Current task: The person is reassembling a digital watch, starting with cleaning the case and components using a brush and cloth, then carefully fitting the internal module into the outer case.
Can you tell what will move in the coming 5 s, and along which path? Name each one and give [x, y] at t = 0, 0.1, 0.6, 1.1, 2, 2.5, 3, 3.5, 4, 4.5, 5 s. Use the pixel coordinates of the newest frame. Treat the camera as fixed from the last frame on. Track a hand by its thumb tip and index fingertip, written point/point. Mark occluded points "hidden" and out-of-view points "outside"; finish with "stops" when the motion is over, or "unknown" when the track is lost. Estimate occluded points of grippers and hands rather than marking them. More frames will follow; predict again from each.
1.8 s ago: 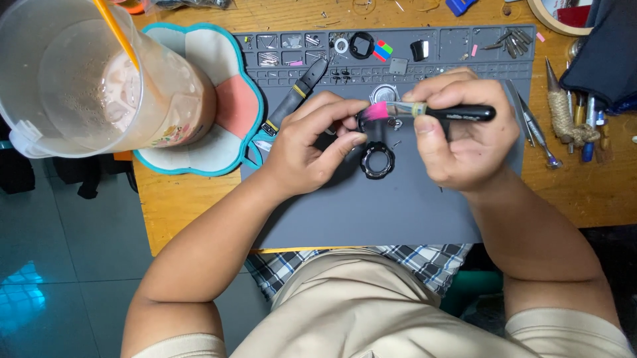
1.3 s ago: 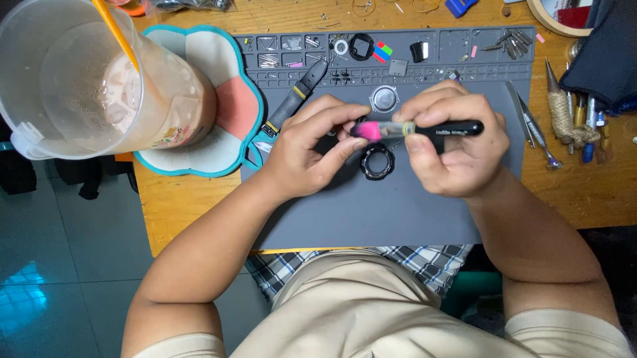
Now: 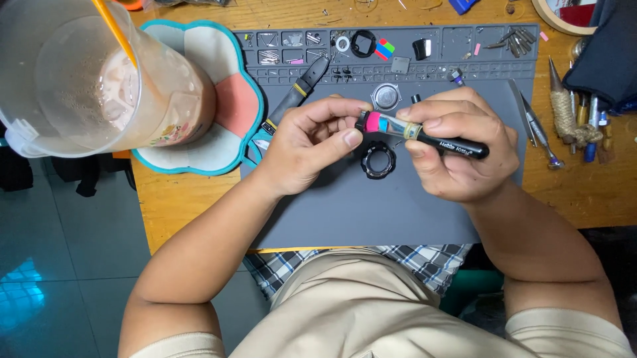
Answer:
pink-bristled brush with black handle: [423, 136] [423, 139] [410, 149] [430, 119] [413, 135] [511, 78] [470, 91] [456, 83] stops
small black watch trim piece: [361, 120] [363, 120] [358, 114] [366, 123] [354, 114] [354, 106] [366, 117] [377, 133] [406, 108] [401, 109] [397, 121]
black round watch case: [377, 160] [377, 160] [377, 160] [377, 160] [377, 160] [377, 160] [377, 160] [377, 160] [377, 160] [372, 166] [357, 136]
left hand: [357, 136]/[368, 111] [358, 135]/[369, 112] [347, 129]/[367, 109] [361, 139]/[370, 111] [348, 129]/[362, 105] [347, 126]/[359, 96] [354, 128]/[371, 112] [364, 142]/[388, 125] [372, 179]/[396, 130] [365, 184]/[383, 143] [379, 159]/[362, 116]
right hand: [412, 142]/[433, 127] [413, 147]/[434, 132] [406, 153]/[426, 142] [426, 126]/[452, 116] [413, 145]/[434, 133] [507, 78]/[528, 67] [449, 86]/[462, 54] [380, 121]/[383, 117] [406, 108]/[407, 99] [402, 103]/[404, 98] [395, 113]/[394, 109]

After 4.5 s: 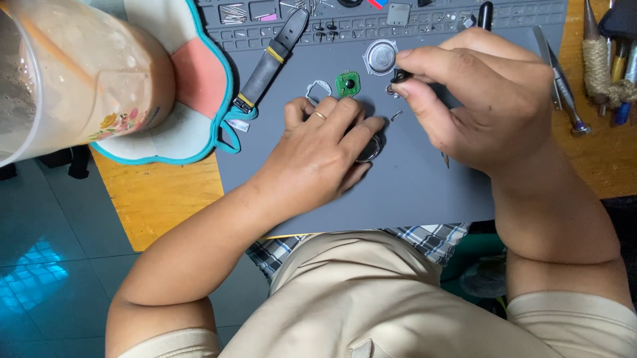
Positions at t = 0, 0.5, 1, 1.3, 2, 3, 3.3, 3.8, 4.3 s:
small black watch trim piece: [400, 77] [395, 93] [375, 103] [380, 101] [380, 106] [373, 105] [374, 103] [374, 103] [375, 95]
black round watch case: [367, 145] [345, 114] [343, 100] [343, 98] stops
left hand: [360, 165]/[379, 118] [373, 141]/[351, 88] [353, 123]/[355, 67] [345, 117]/[354, 64] [357, 122]/[354, 59] [357, 119]/[353, 56] [358, 119]/[352, 56] [360, 121]/[352, 57] [357, 120]/[356, 60]
right hand: [401, 68]/[404, 61] [393, 83]/[391, 77] [370, 111]/[378, 95] [370, 104]/[384, 92] [375, 113]/[389, 100] [365, 110]/[370, 93] [363, 111]/[376, 86] [363, 120]/[377, 88] [371, 118]/[374, 112]

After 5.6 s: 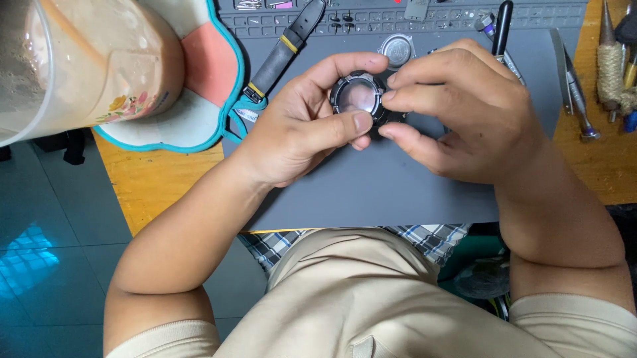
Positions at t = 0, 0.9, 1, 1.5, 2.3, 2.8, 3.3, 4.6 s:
black round watch case: [358, 97] [365, 117] [364, 117] [379, 88] [381, 102] [379, 108] [388, 112] [385, 112]
left hand: [370, 120]/[381, 64] [376, 132]/[384, 87] [376, 133]/[385, 87] [376, 124]/[369, 46] [369, 122]/[375, 66] [358, 119]/[374, 90] [373, 130]/[378, 114] [367, 113]/[379, 118]
right hand: [378, 118]/[390, 101] [387, 123]/[390, 105] [388, 123]/[393, 105] [397, 109]/[398, 87] [392, 121]/[405, 103] [388, 121]/[405, 96] [413, 124]/[411, 94] [400, 112]/[407, 132]

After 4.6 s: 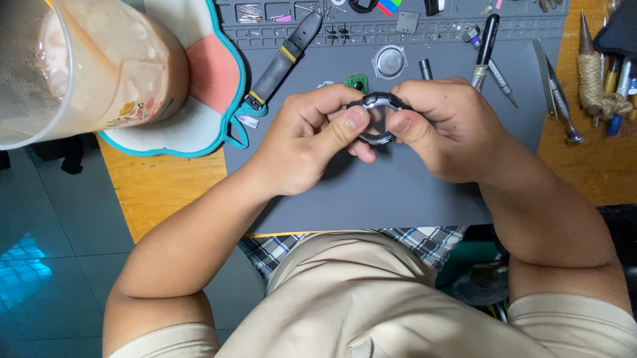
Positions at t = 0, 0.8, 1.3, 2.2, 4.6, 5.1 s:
black round watch case: [378, 116] [378, 108] [378, 108] [373, 114] [333, 96] [334, 102]
left hand: [361, 117]/[373, 122] [365, 107]/[381, 94] [350, 97]/[380, 94] [368, 131]/[379, 99] [334, 77]/[369, 72] [327, 78]/[363, 84]
right hand: [392, 116]/[399, 135] [388, 113]/[397, 130] [388, 113]/[384, 121] [383, 130]/[386, 101] unknown

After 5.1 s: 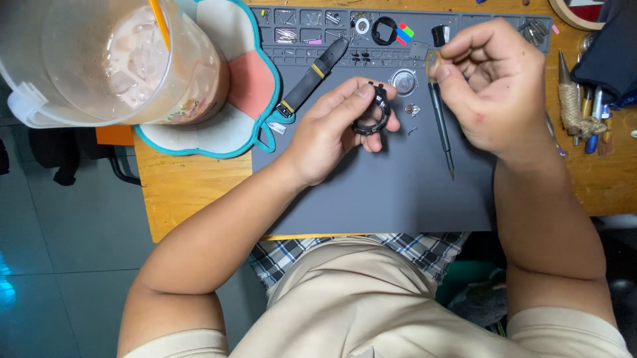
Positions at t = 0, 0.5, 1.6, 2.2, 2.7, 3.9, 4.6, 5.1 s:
black round watch case: [370, 109] [376, 113] [382, 119] [382, 127] [388, 117] [389, 120] [387, 124] [385, 112]
yellow rubber band: [434, 66] [414, 98] [409, 95] [405, 103] [414, 99] [410, 126] [410, 116] [396, 123]
left hand: [368, 88]/[394, 96] [381, 103]/[406, 99] [381, 104]/[406, 107] [387, 133]/[384, 133] [396, 129]/[400, 118] [407, 128]/[418, 111] [397, 132]/[402, 117] [391, 119]/[398, 102]
right hand: [439, 62]/[446, 54] [418, 94]/[426, 84] [415, 125]/[422, 59] [399, 137]/[410, 86] [403, 133]/[422, 88] [438, 176]/[440, 120] [441, 161]/[440, 122] [433, 170]/[421, 140]

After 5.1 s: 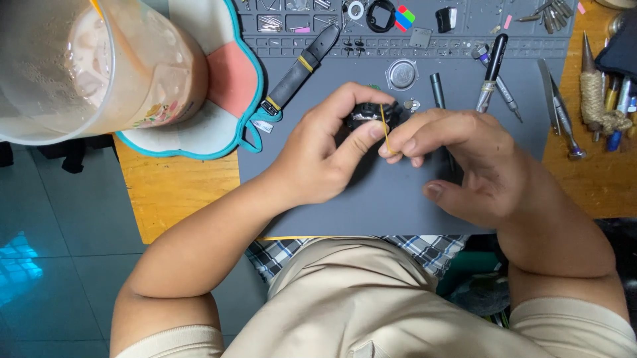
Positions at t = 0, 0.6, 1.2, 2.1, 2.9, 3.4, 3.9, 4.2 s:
black round watch case: [373, 115] [360, 96] [360, 102] [381, 100] [383, 94] [376, 101] [365, 93] [368, 93]
yellow rubber band: [385, 129] [370, 104] [364, 126] [379, 107] [383, 105] [375, 118] stops
left hand: [380, 125]/[389, 103] [354, 93]/[363, 81] [349, 87]/[364, 91] [372, 117]/[385, 83] [374, 118]/[381, 71] [368, 111]/[376, 80] [356, 103]/[365, 72] [361, 106]/[362, 73]
right hand: [426, 184]/[413, 150] [391, 129]/[383, 127] [379, 160]/[372, 157] [391, 139]/[391, 144] [401, 136]/[400, 142] [390, 139]/[388, 144] [402, 138]/[410, 152] [401, 138]/[406, 151]

